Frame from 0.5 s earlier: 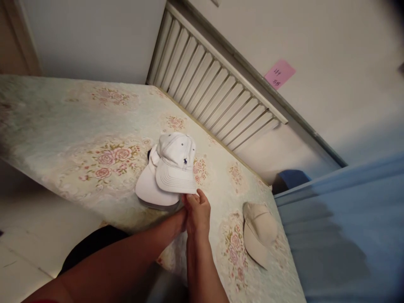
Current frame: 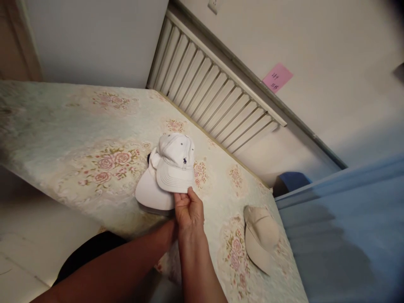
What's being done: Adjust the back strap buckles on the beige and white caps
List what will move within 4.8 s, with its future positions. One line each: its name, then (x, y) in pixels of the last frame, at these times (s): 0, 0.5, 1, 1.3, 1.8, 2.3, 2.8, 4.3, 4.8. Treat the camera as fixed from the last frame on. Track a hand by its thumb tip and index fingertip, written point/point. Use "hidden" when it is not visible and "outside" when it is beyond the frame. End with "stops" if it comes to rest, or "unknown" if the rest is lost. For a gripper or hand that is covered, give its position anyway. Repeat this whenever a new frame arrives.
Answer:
white cap with small navy polo logo: (175, 162) (217, 175) (213, 222) (214, 241) (214, 257) (220, 262) (241, 224) (222, 238) (220, 237)
right hand: (190, 186)/(190, 178) (225, 207)/(226, 199) (222, 258)/(222, 248) (238, 261)/(233, 250) (256, 263)/(250, 249) (268, 271)/(262, 252) (277, 214)/(273, 204) (239, 244)/(241, 243) (227, 236)/(230, 240)

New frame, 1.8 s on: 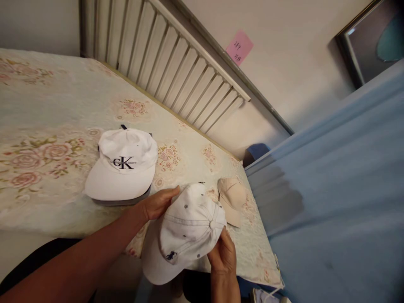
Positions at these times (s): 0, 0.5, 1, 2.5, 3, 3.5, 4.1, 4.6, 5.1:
white cap with small navy polo logo: (185, 231) (189, 233) (205, 196) (191, 213) stops
left hand: (182, 190)/(190, 198) (181, 192)/(189, 193) (178, 186)/(186, 180) (185, 206)/(185, 204) (186, 212)/(186, 205) (188, 215)/(190, 207) (191, 211)/(190, 208) (189, 208)/(190, 206) (185, 207)/(189, 202)
right hand: (222, 224)/(218, 214) (230, 227)/(227, 214) (233, 180)/(231, 172) (207, 213)/(209, 212) (196, 210)/(199, 212) (190, 207)/(197, 216) (192, 209)/(195, 215) (198, 206)/(194, 214) (209, 232)/(206, 227)

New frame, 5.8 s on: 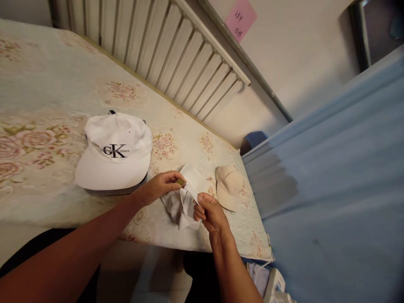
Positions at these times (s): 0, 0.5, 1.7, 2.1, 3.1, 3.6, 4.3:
right hand: (199, 196)/(198, 202) (197, 195)/(195, 201) (187, 190)/(186, 195) (186, 190)/(185, 195) (185, 190)/(184, 196) (186, 191)/(187, 196) (186, 193)/(187, 188)

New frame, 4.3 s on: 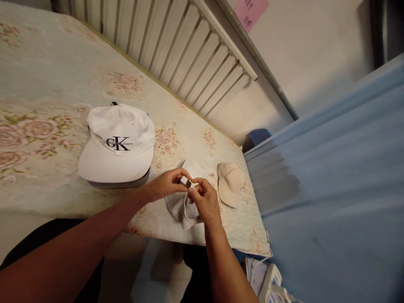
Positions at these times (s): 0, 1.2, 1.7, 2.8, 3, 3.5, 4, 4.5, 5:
left hand: (189, 189)/(189, 181) (184, 180)/(189, 185) (184, 183)/(178, 188) (185, 185)/(178, 189) (184, 185)/(178, 189) (184, 185)/(179, 189) (185, 186)/(179, 190) stops
right hand: (189, 188)/(190, 184) (192, 197)/(192, 194) (192, 199)/(192, 195) (193, 196)/(190, 197) (192, 195)/(190, 199) (191, 194)/(192, 200) (190, 195)/(192, 202) (191, 199)/(191, 202) (202, 217)/(203, 217)

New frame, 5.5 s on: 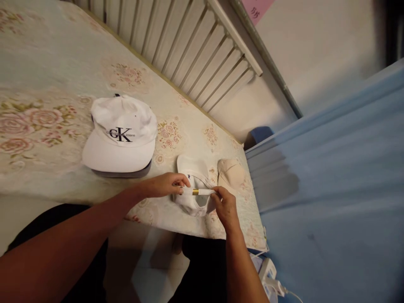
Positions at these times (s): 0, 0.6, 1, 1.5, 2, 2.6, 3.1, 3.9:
white cap with small navy polo logo: (194, 187) (200, 193) (238, 197) (261, 214) (243, 225) (221, 223) (212, 249) (207, 247)
left hand: (183, 193)/(189, 190) (197, 221)/(199, 222) (237, 196)/(238, 189) (263, 215)/(263, 196) (240, 241)/(237, 252) (220, 229)/(219, 228) (214, 231)/(211, 237) (206, 233)/(200, 235)
right hand: (213, 195)/(210, 193) (224, 205)/(221, 198) (221, 242)/(217, 240) (266, 244)/(251, 215) (259, 227)/(249, 225) (227, 223)/(224, 231) (222, 234)/(221, 231) (209, 239)/(209, 226)

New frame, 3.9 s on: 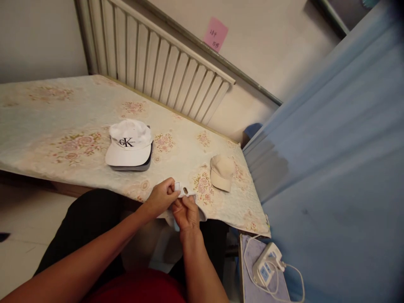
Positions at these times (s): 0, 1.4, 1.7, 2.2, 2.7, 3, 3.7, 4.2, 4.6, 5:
white cap with small navy polo logo: (181, 202) (184, 184) stops
left hand: (179, 193)/(174, 194) (172, 188)/(169, 190) (173, 188)/(170, 193) (173, 193)/(169, 196) (173, 193)/(169, 195) (175, 191)/(169, 193) (173, 193)/(167, 195) (173, 193)/(166, 195) (173, 193)/(165, 192) (169, 189)/(164, 192)
right hand: (181, 196)/(183, 191) (177, 190)/(178, 185) (177, 191)/(179, 187) (176, 194)/(179, 190) (176, 195)/(179, 192) (176, 195)/(179, 191) (177, 195)/(178, 189) (174, 195)/(176, 191) (175, 193)/(176, 195) (174, 189)/(175, 188)

